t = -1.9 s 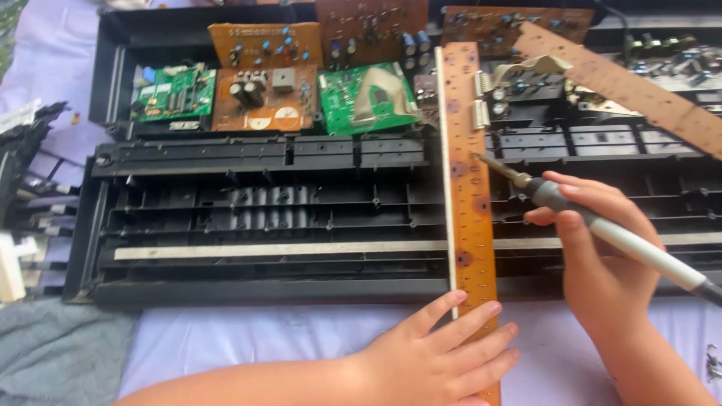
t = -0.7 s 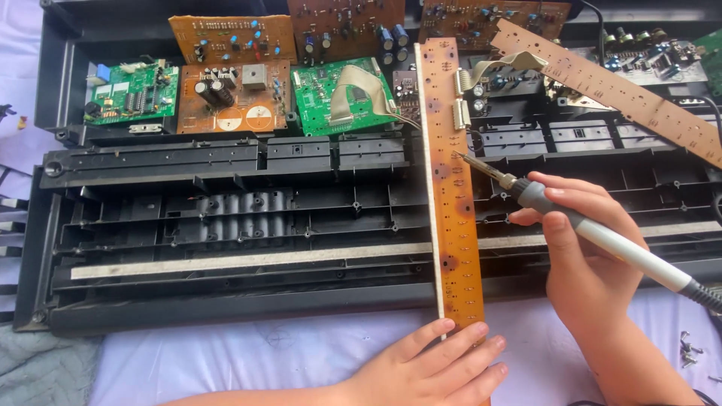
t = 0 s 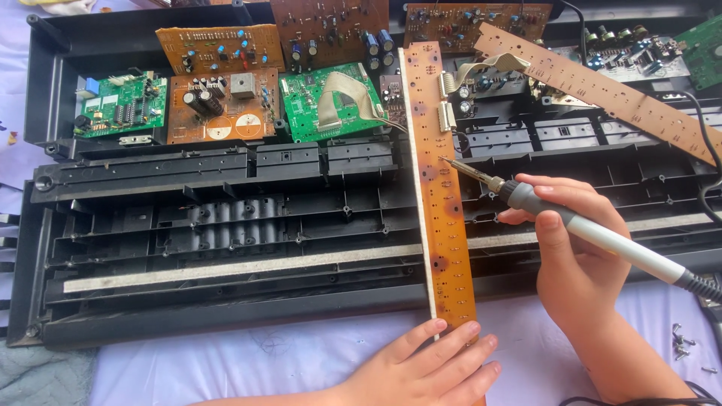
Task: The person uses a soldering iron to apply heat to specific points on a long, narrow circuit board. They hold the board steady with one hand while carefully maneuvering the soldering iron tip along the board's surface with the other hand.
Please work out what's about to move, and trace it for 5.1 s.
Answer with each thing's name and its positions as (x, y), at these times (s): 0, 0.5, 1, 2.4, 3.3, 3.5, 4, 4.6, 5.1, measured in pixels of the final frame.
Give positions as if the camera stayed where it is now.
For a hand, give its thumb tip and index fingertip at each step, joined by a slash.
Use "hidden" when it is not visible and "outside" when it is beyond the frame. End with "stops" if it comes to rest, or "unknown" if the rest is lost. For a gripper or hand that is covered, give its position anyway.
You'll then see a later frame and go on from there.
grey and white soldering iron: (570, 222) (576, 213) (572, 215) (577, 220) (582, 222) (584, 224) (586, 224) (593, 224) (594, 222)
left hand: (485, 387)/(492, 368) (486, 389)/(494, 375) outside/(496, 380) (487, 395)/(493, 377) (484, 388)/(490, 376) (486, 393)/(491, 377) (485, 395)/(488, 375) (480, 379)/(488, 372) (482, 378)/(493, 364)
right hand: (549, 215)/(540, 196) (554, 208)/(541, 189) (552, 206)/(539, 190) (557, 210)/(545, 198) (562, 211)/(549, 199) (571, 215)/(555, 203) (567, 215)/(554, 202) (574, 219)/(561, 204) (577, 216)/(564, 201)

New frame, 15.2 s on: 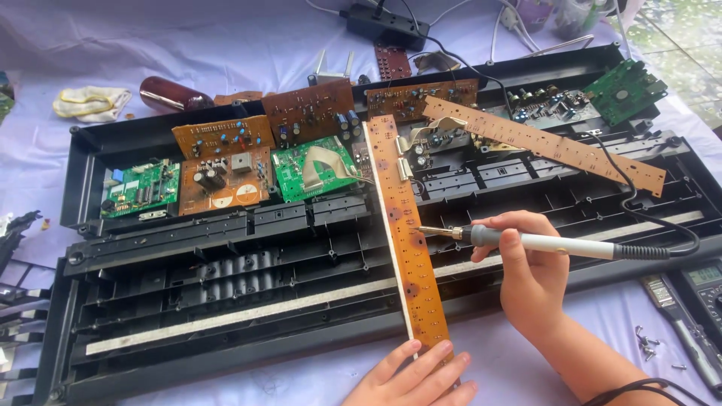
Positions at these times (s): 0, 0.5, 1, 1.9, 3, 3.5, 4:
left hand: (462, 394)/(468, 385) (466, 381)/(479, 366) (464, 385)/(480, 371) (460, 386)/(480, 373) (460, 380)/(479, 365) (460, 384)/(476, 368) (459, 385)/(476, 368)

